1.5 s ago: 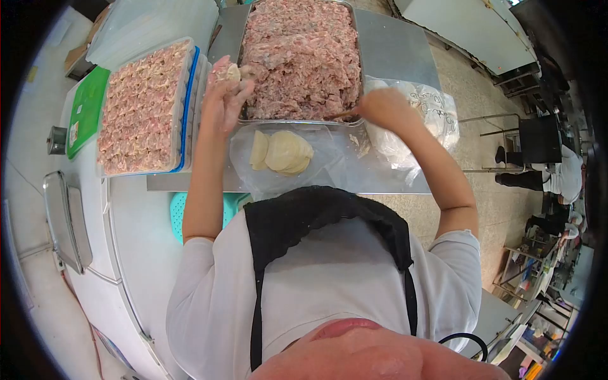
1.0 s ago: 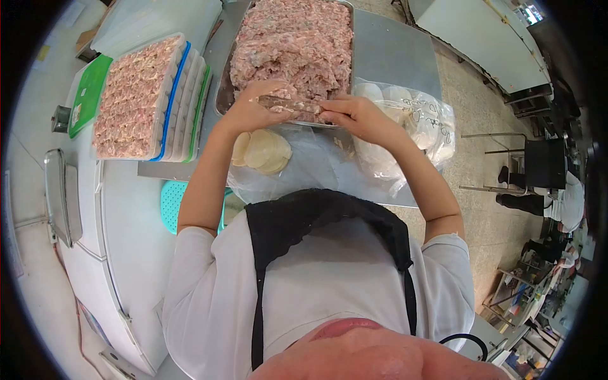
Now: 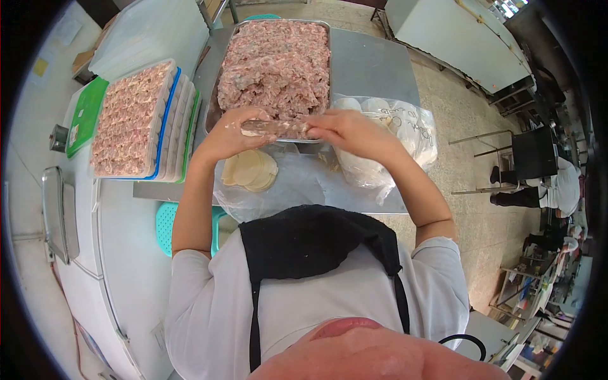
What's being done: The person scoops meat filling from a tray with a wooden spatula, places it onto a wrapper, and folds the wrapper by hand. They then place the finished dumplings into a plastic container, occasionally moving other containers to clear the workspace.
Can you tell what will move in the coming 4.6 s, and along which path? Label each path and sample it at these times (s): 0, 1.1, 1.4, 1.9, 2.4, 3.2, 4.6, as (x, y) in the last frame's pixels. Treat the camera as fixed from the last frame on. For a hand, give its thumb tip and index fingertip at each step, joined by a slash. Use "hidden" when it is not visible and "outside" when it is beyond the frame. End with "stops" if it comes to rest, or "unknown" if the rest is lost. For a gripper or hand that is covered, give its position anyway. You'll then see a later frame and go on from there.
wooden spatula: (280, 127) (286, 129) (286, 127) (321, 123) (285, 125) (298, 124) (298, 124)
meat-filled dumpling: (254, 126) (80, 172) (89, 167) hidden hidden hidden hidden
green plastic lid: (85, 114) (85, 114) (85, 114) (85, 114) (87, 113) (76, 87) (158, 119)
left hand: (269, 140)/(267, 118) (81, 170)/(73, 155) (89, 166)/(77, 145) (86, 162)/(83, 156) (73, 152)/(68, 149) (45, 131)/(41, 126) (89, 141)/(91, 132)
right hand: (315, 132)/(309, 123) (259, 154)/(265, 145) (260, 151)/(267, 143) (312, 137)/(315, 130) (296, 129)/(288, 116) (169, 106)/(162, 87) (144, 78)/(153, 60)

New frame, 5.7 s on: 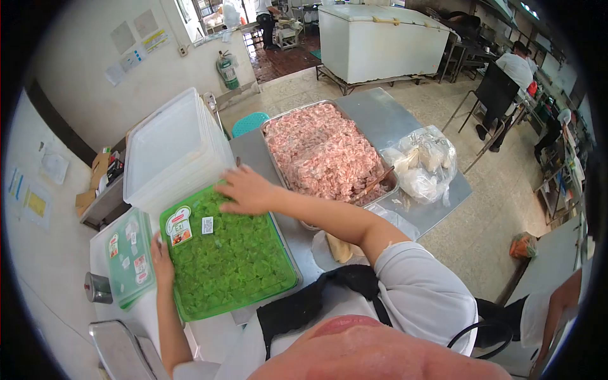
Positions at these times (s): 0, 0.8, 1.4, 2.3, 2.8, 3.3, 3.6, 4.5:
green plastic lid: (226, 249) (219, 250) (247, 248) (416, 103) (388, 108) (397, 133) stops
clear container of dumplings: (230, 254) (230, 254) (251, 255) (414, 116) (388, 115) (383, 114) stops
dumpling container with blue lid: (259, 286) (259, 286) (259, 286) (259, 286) (259, 286) (259, 286) (216, 253) (232, 250)
left hand: (162, 240)/(158, 230) (169, 285)/(168, 274) (198, 306)/(194, 298) (383, 111)/(376, 109) (370, 122)/(357, 118) (351, 137)/(339, 123) (205, 270)/(187, 270) (194, 317)/(196, 309)
right hand: (223, 207)/(219, 185) (257, 282)/(239, 249) (319, 245)/(296, 221) (455, 107)/(439, 102) (420, 109)/(412, 105) (417, 112)/(415, 102) (380, 131)/(370, 117) (299, 257)/(281, 228)

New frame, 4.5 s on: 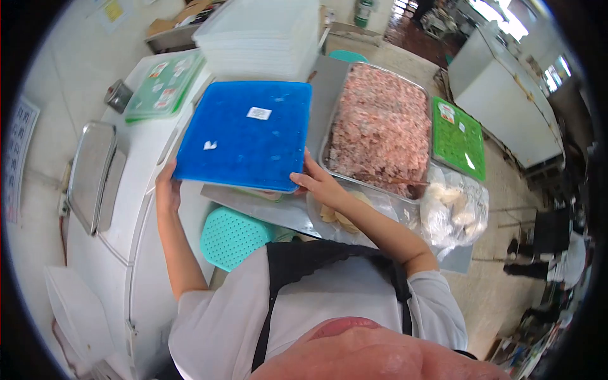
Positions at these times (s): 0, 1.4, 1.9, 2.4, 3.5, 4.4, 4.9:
dumpling container with blue lid: (249, 135) (472, 138) (463, 139) (451, 156) stops
dumpling container with clear lid and brand label: (326, 141) (326, 141) (326, 141) (326, 141) (248, 138) (460, 140) (468, 134)
left hand: (171, 158)/(179, 153) (457, 137)/(450, 132) (439, 140)/(434, 133) (454, 146)/(442, 122) (181, 154)/(185, 151) (429, 121)/(424, 120) (458, 132)/(452, 127)
right hand: (290, 172)/(298, 140) (497, 163)/(493, 159) (490, 166)/(486, 162) (487, 165)/(493, 158) (286, 179)/(289, 153) (504, 190)/(501, 170) (505, 163)/(501, 157)

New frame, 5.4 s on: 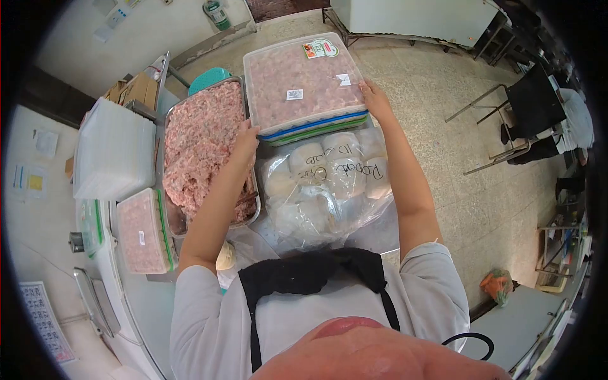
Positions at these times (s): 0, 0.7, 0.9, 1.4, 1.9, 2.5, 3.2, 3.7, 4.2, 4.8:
dumpling container with clear lid and brand label: (304, 84) (308, 114) stops
dumpling container with clear lid: (143, 232) (143, 232) (143, 232) (144, 233) (135, 243) (211, 154) (302, 72) (305, 70) (319, 60) (319, 60)
left hand: (259, 122)/(256, 113) (133, 242)/(124, 241) (127, 262)/(124, 265) (126, 262)/(129, 257) (116, 277)/(119, 272) (138, 223)/(138, 211) (253, 112)/(246, 107) (236, 129)/(228, 116) (120, 255)/(114, 250) (128, 250)/(123, 250)
right hand: (359, 80)/(361, 74) (247, 143)/(248, 130) (172, 246)/(169, 238) (168, 260)/(166, 239) (141, 247)/(138, 233) (276, 188)/(273, 150) (360, 74)/(363, 68) (364, 73)/(368, 63) (317, 109)/(312, 103) (180, 270)/(163, 261)

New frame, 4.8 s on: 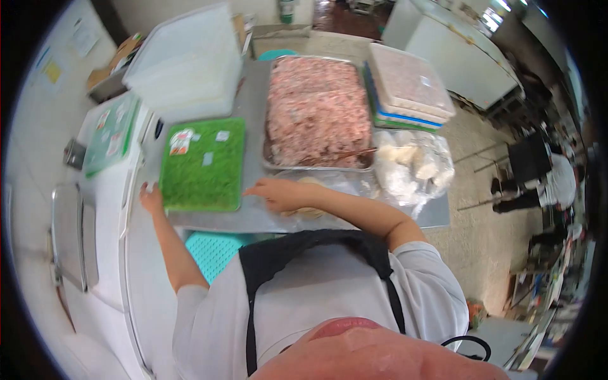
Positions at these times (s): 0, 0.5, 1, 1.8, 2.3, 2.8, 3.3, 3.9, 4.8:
dumpling container with green lid: (202, 164) (207, 169) (211, 190) (411, 107) (425, 80) (423, 75) stops
left hand: (154, 180)/(144, 178) (164, 193)/(165, 193) (164, 225)/(169, 222) (347, 102)/(341, 97) (389, 70)/(384, 61) (391, 68)/(384, 59) (363, 75)/(355, 62) (208, 115)/(192, 106) (189, 22)/(184, 27)
right hand: (266, 205)/(245, 189) (239, 189)/(245, 174) (251, 166)/(244, 170) (455, 138)/(444, 123) (457, 98)/(455, 96) (454, 89)/(449, 89) (456, 90)/(458, 85) (397, 98)/(404, 81) (393, 142)/(398, 131)

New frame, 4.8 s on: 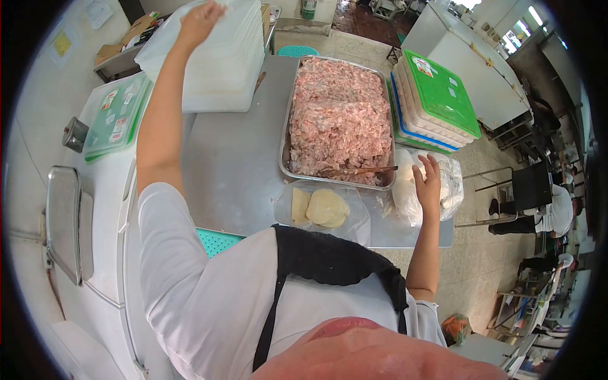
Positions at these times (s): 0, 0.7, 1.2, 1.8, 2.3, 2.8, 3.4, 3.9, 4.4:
wooden spatula: (363, 170) (363, 170) (361, 171) (394, 143) (378, 148) (389, 148) (388, 152) (384, 186) (339, 193)
empty clear plastic container: (195, 33) (152, 81) (224, 173) (231, 174) stops
left hand: (220, 6)/(214, 11) (186, 158)/(178, 158) (263, 212)/(257, 203) (291, 153)/(286, 141) (286, 146)/(277, 136) (290, 149)/(280, 140) (285, 142)/(277, 133) (299, 204)/(298, 188) (304, 213)/(308, 197)
right hand: (416, 165)/(421, 155) (394, 163)/(396, 153) (377, 177)/(374, 167) (417, 157)/(417, 154) (390, 170)/(390, 162) (394, 162)/(399, 144) (391, 163)/(396, 152) (389, 194)/(390, 178) (347, 210)/(345, 193)

